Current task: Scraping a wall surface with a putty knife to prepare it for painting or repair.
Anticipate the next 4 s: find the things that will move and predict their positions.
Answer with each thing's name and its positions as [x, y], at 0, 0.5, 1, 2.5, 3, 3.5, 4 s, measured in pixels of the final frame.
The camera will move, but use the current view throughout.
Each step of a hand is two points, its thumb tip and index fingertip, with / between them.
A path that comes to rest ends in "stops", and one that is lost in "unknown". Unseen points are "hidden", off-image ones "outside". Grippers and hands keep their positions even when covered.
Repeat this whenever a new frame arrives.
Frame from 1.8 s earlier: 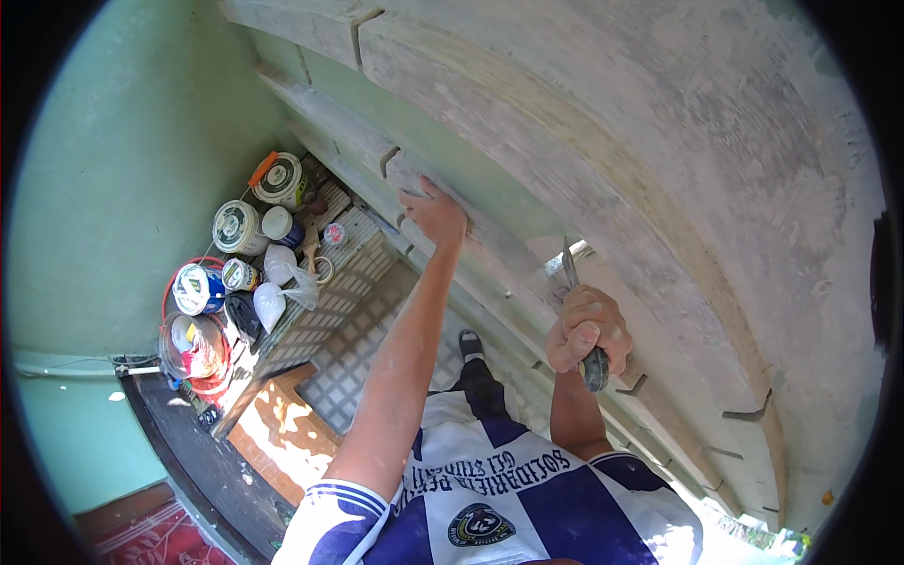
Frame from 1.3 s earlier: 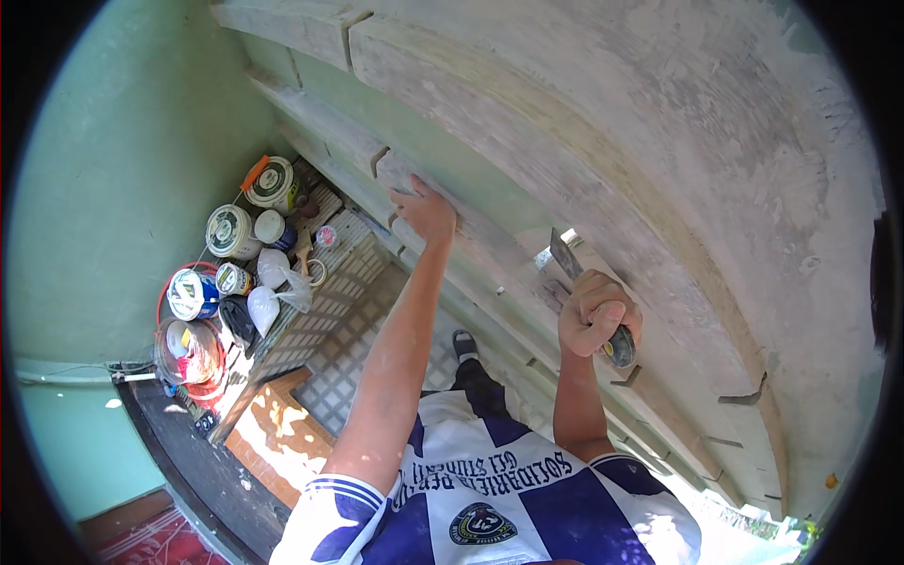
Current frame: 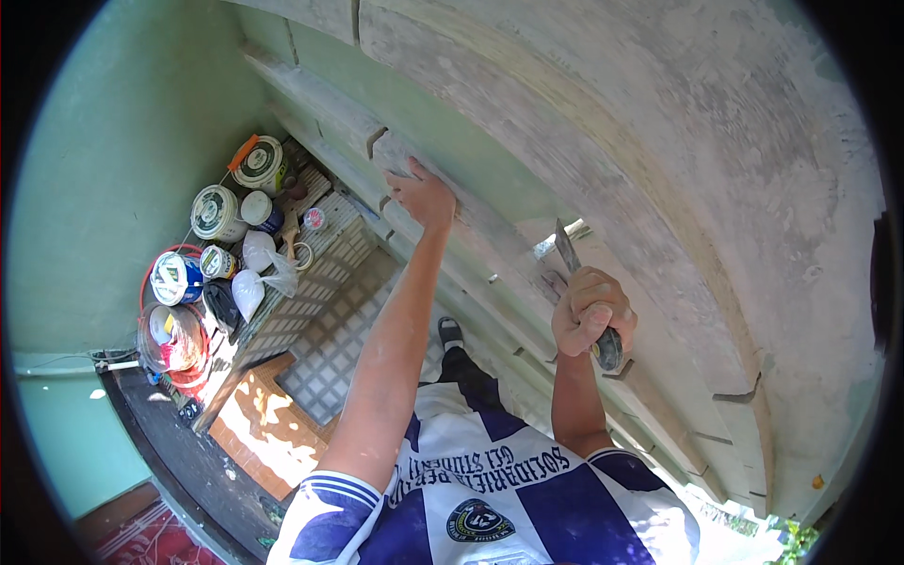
putty knife with dark handle: [586, 295] [579, 284] [586, 286] [585, 292] [589, 284] [571, 275] [581, 286]
right hand: [605, 311]/[591, 314] [601, 302]/[583, 309] [600, 294]/[586, 307] [588, 287]/[581, 302] [599, 287]/[591, 303] [592, 280]/[587, 289] [589, 281]/[581, 293]

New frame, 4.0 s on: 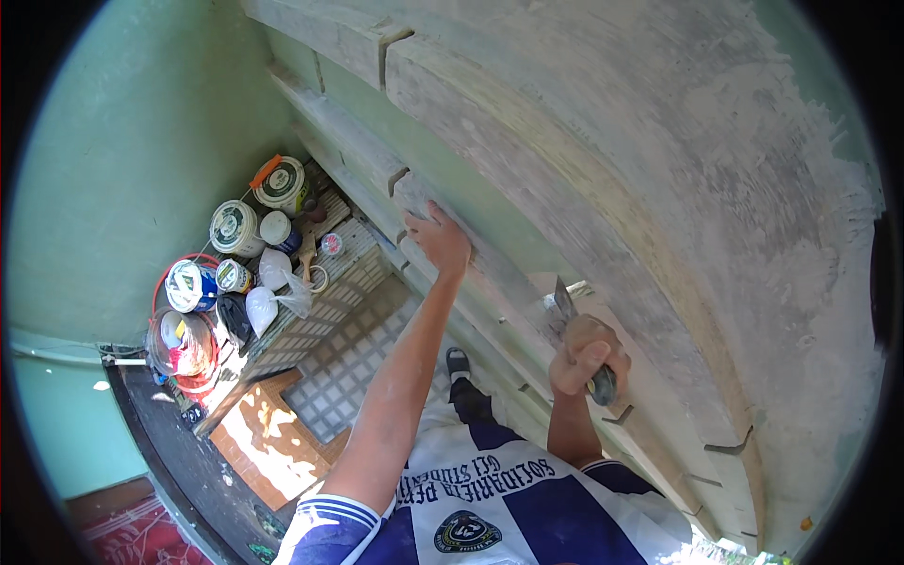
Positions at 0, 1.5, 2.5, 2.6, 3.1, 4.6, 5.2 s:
putty knife with dark handle: [583, 339] [593, 339] [579, 326] [583, 338] [576, 330] [567, 324] [567, 317]
right hand: [591, 335]/[583, 345] [597, 336]/[586, 347] [602, 339]/[593, 348] [590, 327]/[583, 340] [581, 327]/[575, 338] [564, 312]/[565, 326] [581, 307]/[572, 326]

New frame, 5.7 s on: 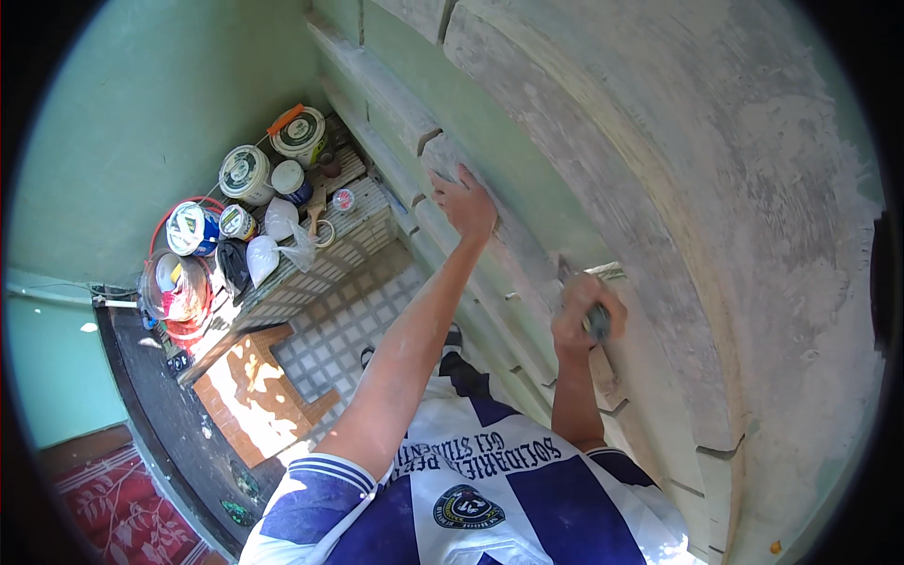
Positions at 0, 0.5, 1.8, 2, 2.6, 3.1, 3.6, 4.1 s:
putty knife with dark handle: [582, 297] [587, 303] [587, 312] [590, 314] [599, 309] [594, 314] [600, 318] [593, 305]
right hand: [596, 292]/[590, 302] [596, 292]/[589, 303] [598, 315]/[597, 323] [601, 322]/[602, 326] [610, 313]/[603, 321] [605, 314]/[597, 321] [608, 315]/[601, 325] [606, 304]/[600, 319]

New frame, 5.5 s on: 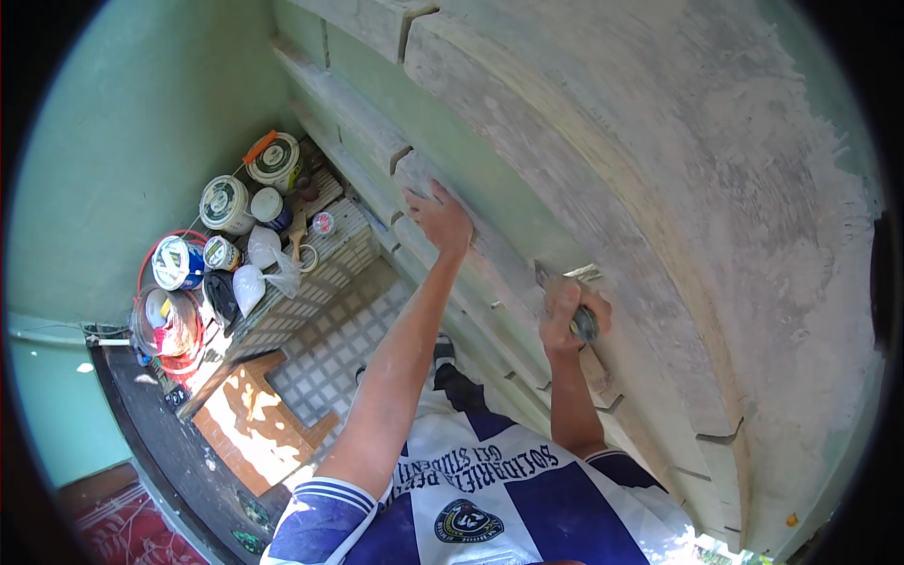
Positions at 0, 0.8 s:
putty knife with dark handle: [566, 302] [559, 341]
left hand: [433, 183]/[400, 190] [433, 208]/[394, 198]
right hand: [561, 286]/[565, 295] [543, 343]/[569, 341]

